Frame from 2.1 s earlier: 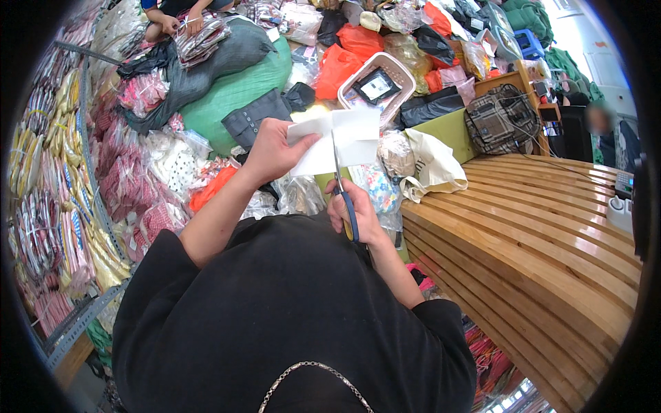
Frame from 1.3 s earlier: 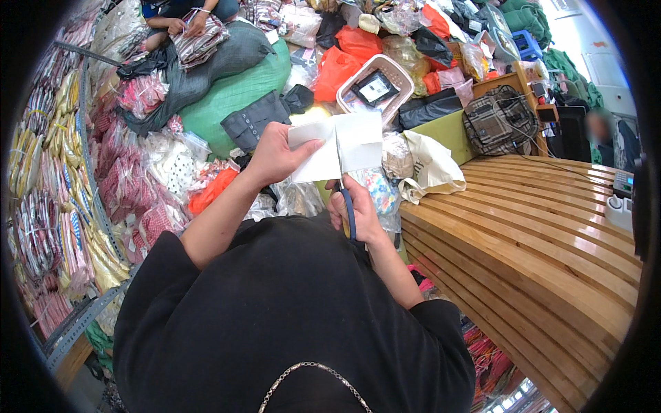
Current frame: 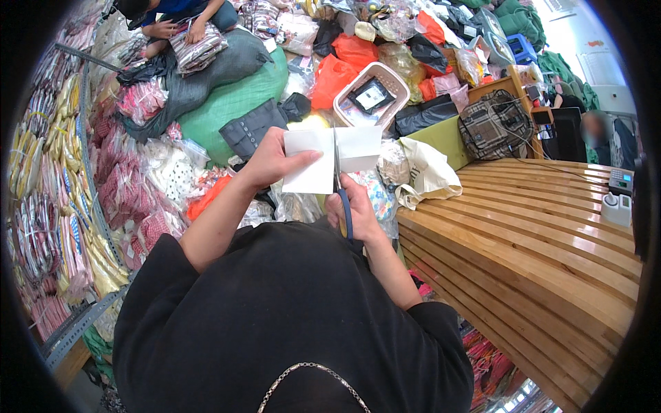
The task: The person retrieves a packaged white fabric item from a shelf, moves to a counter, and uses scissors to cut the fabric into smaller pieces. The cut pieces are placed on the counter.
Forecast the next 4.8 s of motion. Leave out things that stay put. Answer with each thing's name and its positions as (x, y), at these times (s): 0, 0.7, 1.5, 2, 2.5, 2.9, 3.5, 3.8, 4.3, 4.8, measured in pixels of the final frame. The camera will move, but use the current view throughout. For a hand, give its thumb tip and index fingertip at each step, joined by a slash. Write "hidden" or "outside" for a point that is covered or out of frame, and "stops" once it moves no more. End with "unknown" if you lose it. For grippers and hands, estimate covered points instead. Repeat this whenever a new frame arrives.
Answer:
blue and yellow handled scissors: (342, 191) (332, 196) (328, 192) (326, 187) (328, 188) (327, 189) (327, 188) (328, 203) (332, 217) (370, 229)
white fabric: (328, 156) (317, 164) (312, 164) (308, 161) (312, 161) (312, 162) (303, 166) (310, 170) (319, 170) (309, 160)
left hand: (317, 157)/(320, 152) (249, 165)/(334, 126) (285, 168)/(324, 117) (278, 167)/(323, 114) (285, 163)/(329, 113) (285, 163)/(329, 115) (291, 159)/(322, 126) (290, 162)/(311, 140) (292, 168)/(326, 117) (298, 144)/(326, 112)
right hand: (330, 194)/(323, 189) (329, 206)/(315, 200) (317, 198)/(308, 188) (311, 196)/(306, 178) (314, 195)/(314, 192) (313, 192)/(311, 192) (313, 194)/(319, 184) (314, 198)/(320, 181) (328, 201)/(356, 192) (359, 227)/(388, 217)

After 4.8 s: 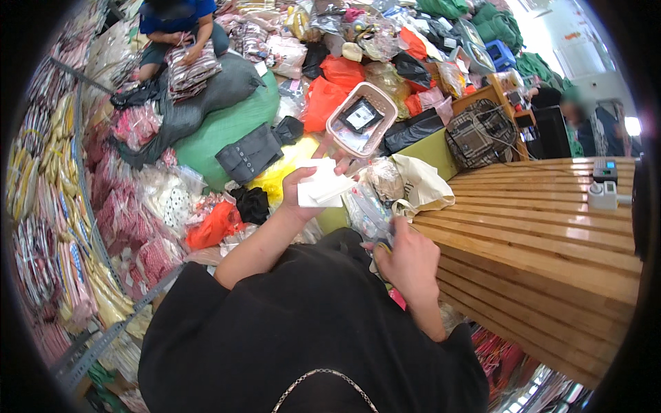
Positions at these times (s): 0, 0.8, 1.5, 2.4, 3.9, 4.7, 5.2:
blue and yellow handled scissors: (382, 244) (360, 197) (357, 199) (350, 229) (353, 229) (354, 225) (357, 220)
white fabric: (322, 184) (335, 228) (331, 215) (341, 181) (350, 183) (353, 182) (357, 185)
left hand: (313, 169)/(335, 137) (339, 238)/(358, 224) (326, 203)/(347, 207) (331, 176)/(327, 184) (338, 177)/(333, 185) (340, 177)/(339, 181) (343, 180)/(343, 185)
right hand: (372, 243)/(398, 231) (352, 214)/(356, 194) (347, 213)/(356, 204) (338, 233)/(333, 223) (340, 230)/(337, 234) (341, 226)/(338, 229) (344, 220)/(339, 225)

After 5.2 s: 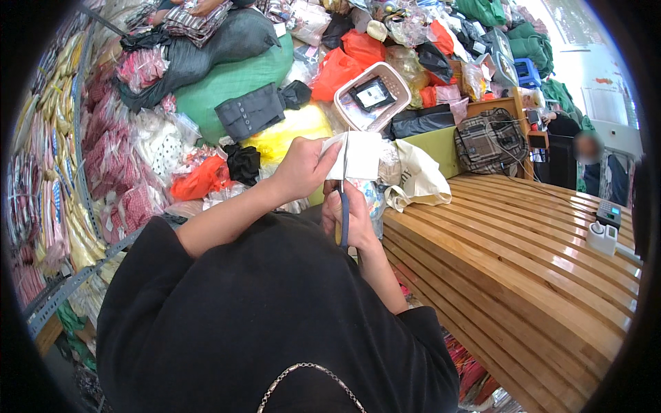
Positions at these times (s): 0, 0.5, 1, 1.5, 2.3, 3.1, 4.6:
blue and yellow handled scissors: (344, 194) (341, 193) (341, 189) (348, 180) (363, 178) (358, 178) (352, 157)
white fabric: (351, 156) (348, 159) (349, 160) (338, 154) (340, 168) (334, 171) (331, 145)
left hand: (337, 148)/(336, 153) (337, 148)/(331, 161) (337, 151)/(340, 159) (337, 146)/(342, 139) (334, 160)/(340, 166) (326, 158)/(325, 171) (339, 126)/(345, 109)
right hand: (330, 191)/(324, 196) (326, 191)/(325, 197) (323, 190)/(329, 195) (337, 187)/(355, 161) (361, 193)/(373, 172) (357, 197)/(371, 175) (335, 150)/(351, 134)

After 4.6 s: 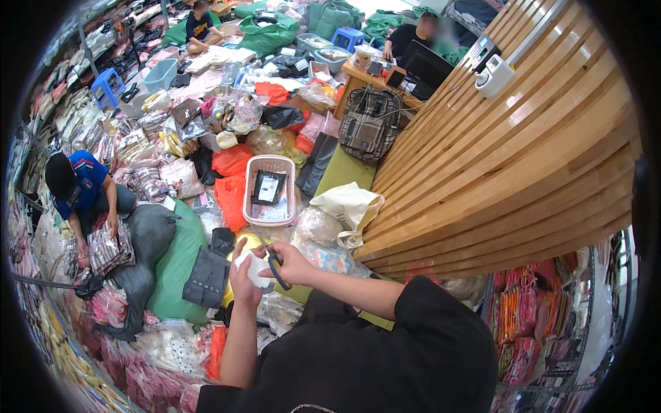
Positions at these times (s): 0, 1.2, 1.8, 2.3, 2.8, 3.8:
blue and yellow handled scissors: (275, 264) (226, 246) (383, 64) (414, 61) (407, 66) hidden
white fabric: (256, 271) (203, 241) (301, 243) (290, 260) (284, 273) (286, 300)
left hand: (248, 256)/(243, 238) (208, 226)/(210, 231) (304, 233)/(307, 230) (282, 247)/(288, 247) (286, 271)/(277, 263) (278, 290)/(280, 286)
right hand: (260, 273)/(260, 252) (239, 252)/(241, 246) (384, 60)/(382, 64) (413, 63)/(414, 64) (407, 66)/(407, 68) (311, 192)/(305, 194)

